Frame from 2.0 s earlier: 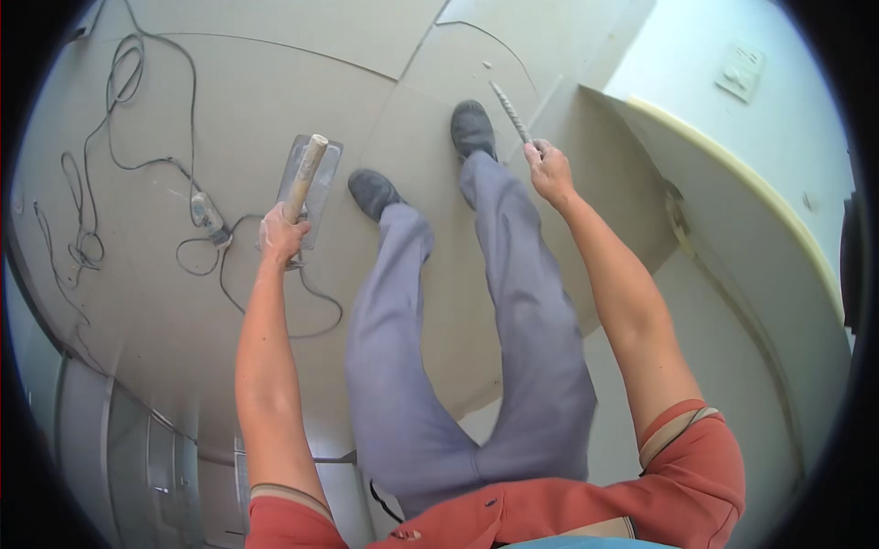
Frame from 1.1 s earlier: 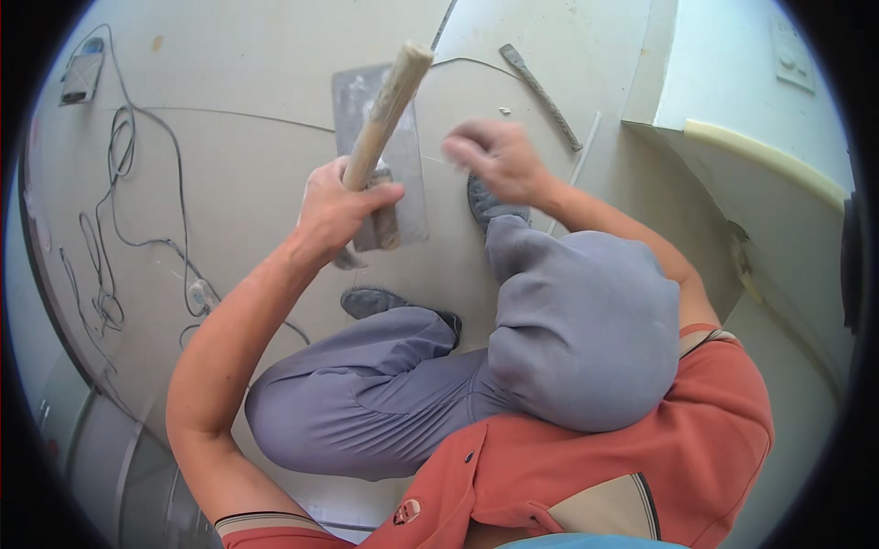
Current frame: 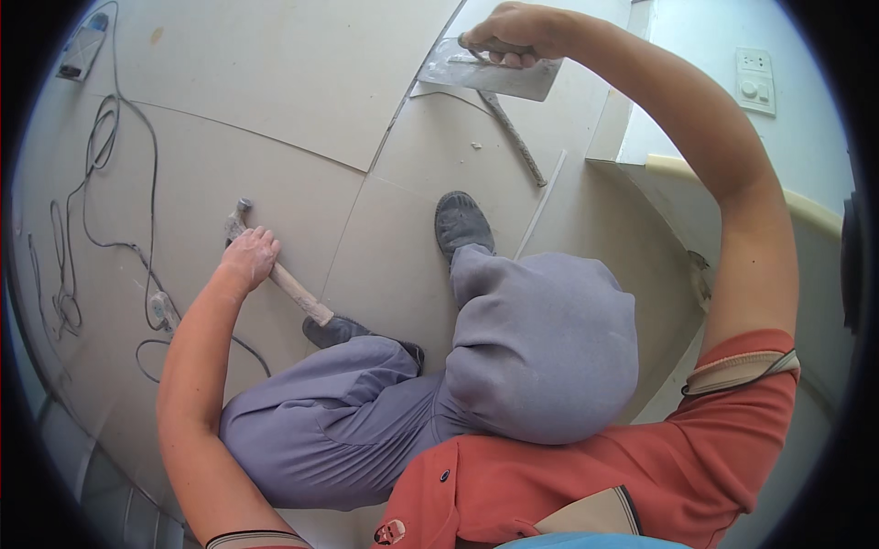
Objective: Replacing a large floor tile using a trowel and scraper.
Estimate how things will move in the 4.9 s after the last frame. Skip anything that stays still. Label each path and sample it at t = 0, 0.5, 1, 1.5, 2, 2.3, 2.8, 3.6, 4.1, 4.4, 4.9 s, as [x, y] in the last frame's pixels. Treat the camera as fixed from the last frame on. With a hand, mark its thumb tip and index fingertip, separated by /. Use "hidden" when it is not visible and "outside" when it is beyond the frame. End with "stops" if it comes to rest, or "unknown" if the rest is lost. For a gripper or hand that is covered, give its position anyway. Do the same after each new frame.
claw hammer with wooden handle: [279, 273] [274, 255] stops
rectangular steel trowel: [489, 69] [490, 72] [486, 76] [483, 80] [482, 81] [483, 79] [491, 70] [487, 71] [480, 85] stops
left hand: [267, 257]/[267, 253] [290, 230]/[293, 212] [357, 162]/[354, 166] [369, 161]/[366, 167] [365, 159]/[356, 165] [383, 155]/[342, 128] [381, 145]/[355, 105] [384, 143]/[353, 113] [388, 139]/[342, 119] [396, 134]/[346, 161] [377, 134]/[338, 157]
right hand: [464, 37]/[479, 59] [478, 50]/[495, 68] [498, 70]/[513, 84] [505, 80]/[511, 92] [505, 93]/[501, 92] [504, 89]/[501, 89] [486, 59]/[493, 66] [486, 62]/[490, 68] [504, 95]/[506, 91] stops

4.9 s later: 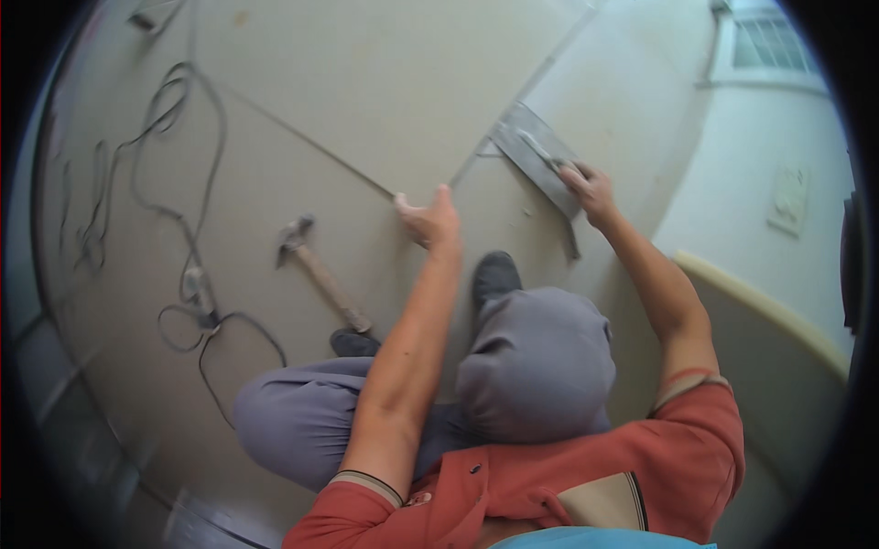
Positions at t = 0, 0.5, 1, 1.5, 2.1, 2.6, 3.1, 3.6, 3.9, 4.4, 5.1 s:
steel chisel scraper: [570, 233] [570, 233] [570, 233] [570, 233] [598, 243] [621, 115] [606, 91] [590, 101] [585, 102] stops
left hand: [440, 188]/[398, 199] [468, 166]/[475, 163] [463, 148]/[479, 153] [460, 157]/[464, 162] [454, 153]/[459, 162] [455, 154]/[460, 164] [454, 155]/[455, 162] [454, 163]/[454, 165] [458, 162]/[460, 162] [449, 156]/[460, 165] [431, 154]/[446, 157]
right hand: [564, 171]/[564, 174] [563, 173]/[562, 168] [565, 174]/[570, 174] [619, 184]/[606, 187] [591, 287]/[598, 276] [622, 141]/[621, 146] [606, 106]/[611, 113] [597, 131]/[595, 132] [596, 134]/[595, 128] [594, 133]/[594, 126] [585, 130]/[581, 109]

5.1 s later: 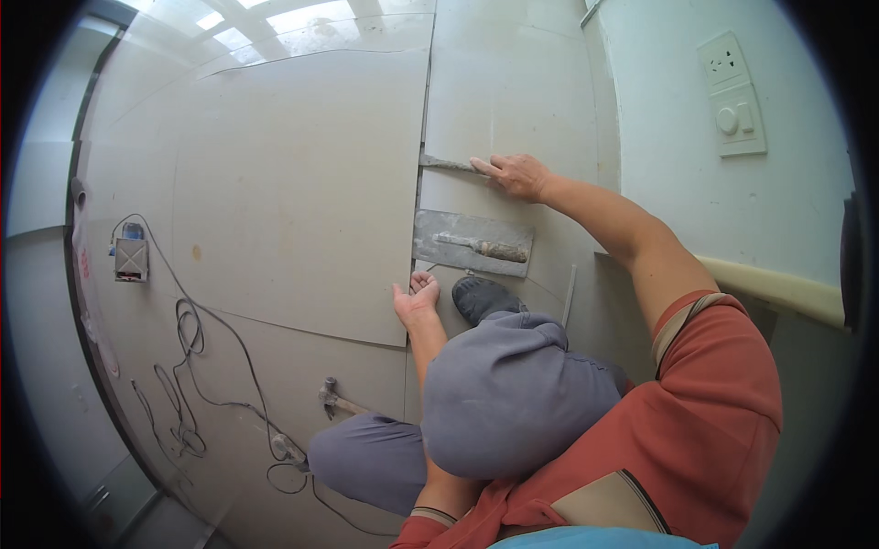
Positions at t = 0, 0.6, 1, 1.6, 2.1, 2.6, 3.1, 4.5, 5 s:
steel chisel scraper: [461, 166] [462, 167] [461, 166] [460, 168] [457, 168] [459, 170] [471, 146] [467, 104] [467, 104]
large beige floor tile: [295, 195] [295, 195] [295, 195] [295, 195] [295, 195] [297, 187] [295, 181] [306, 178] [303, 196]
left hand: [390, 282]/[404, 277] [394, 293]/[403, 277] [393, 290]/[401, 276] [390, 270]/[411, 270] [424, 226]/[416, 218] [419, 209]/[410, 208] [424, 199]/[417, 204] [433, 197]/[427, 200] [306, 322]/[306, 339]
right hand: [495, 181]/[479, 163] [492, 181]/[476, 163] [492, 182]/[477, 164] [494, 181]/[477, 165] [493, 181]/[475, 164] [497, 182]/[475, 166] [507, 168]/[492, 152] [408, 139]/[414, 151] [413, 136]/[426, 148]

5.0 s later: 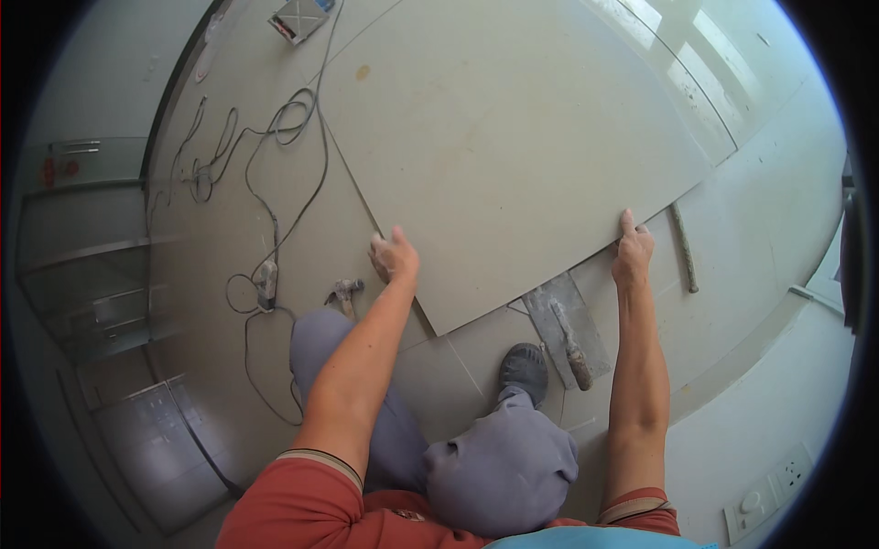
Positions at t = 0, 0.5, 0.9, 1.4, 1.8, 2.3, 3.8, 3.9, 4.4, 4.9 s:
left hand: [394, 229]/[379, 237] [380, 234]/[390, 245] [380, 235]/[388, 247] [381, 235]/[390, 249] [380, 237]/[390, 250] [380, 235]/[388, 250] [382, 236]/[390, 249] [382, 235]/[390, 247] [382, 239]/[392, 257] [401, 269]/[415, 283]

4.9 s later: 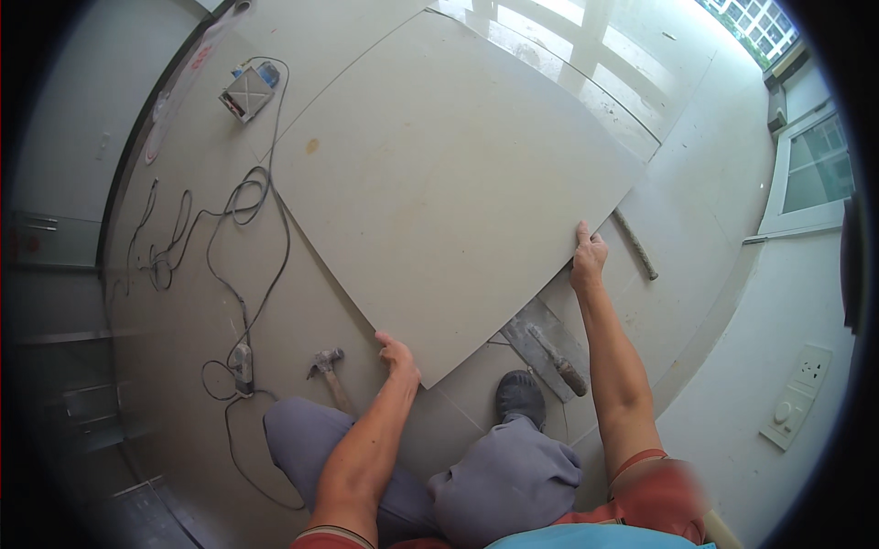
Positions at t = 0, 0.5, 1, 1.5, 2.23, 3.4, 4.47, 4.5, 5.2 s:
right hand: [582, 222]/[574, 235] [590, 219]/[577, 221] [592, 215]/[579, 217] [589, 215]/[579, 223] [587, 213]/[580, 224] [588, 219]/[579, 226] [585, 222]/[580, 243] stops

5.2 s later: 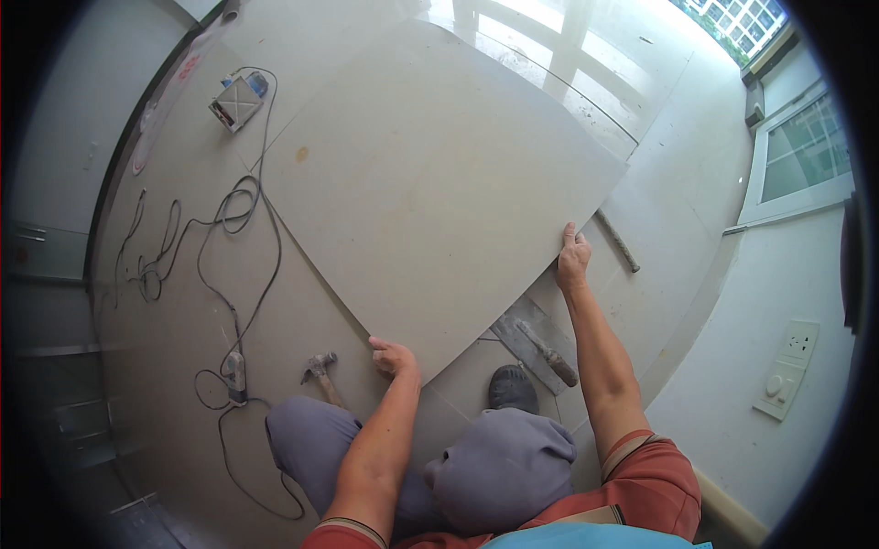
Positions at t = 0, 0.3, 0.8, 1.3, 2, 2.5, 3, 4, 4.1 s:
large beige floor tile: [434, 189] [436, 193] [435, 196] [440, 198] [328, 108] [139, 8] [263, 5] outside outside
left hand: [370, 337]/[388, 350] [371, 339]/[389, 352] [371, 344]/[388, 356] [383, 348]/[394, 356] [225, 314]/[252, 320] [81, 148]/[82, 151] [71, 117]/[92, 133] unknown
right hand: [570, 222]/[563, 243] [571, 228]/[561, 244] [575, 240]/[563, 246] [593, 235]/[579, 239] outside/[589, 14] unknown

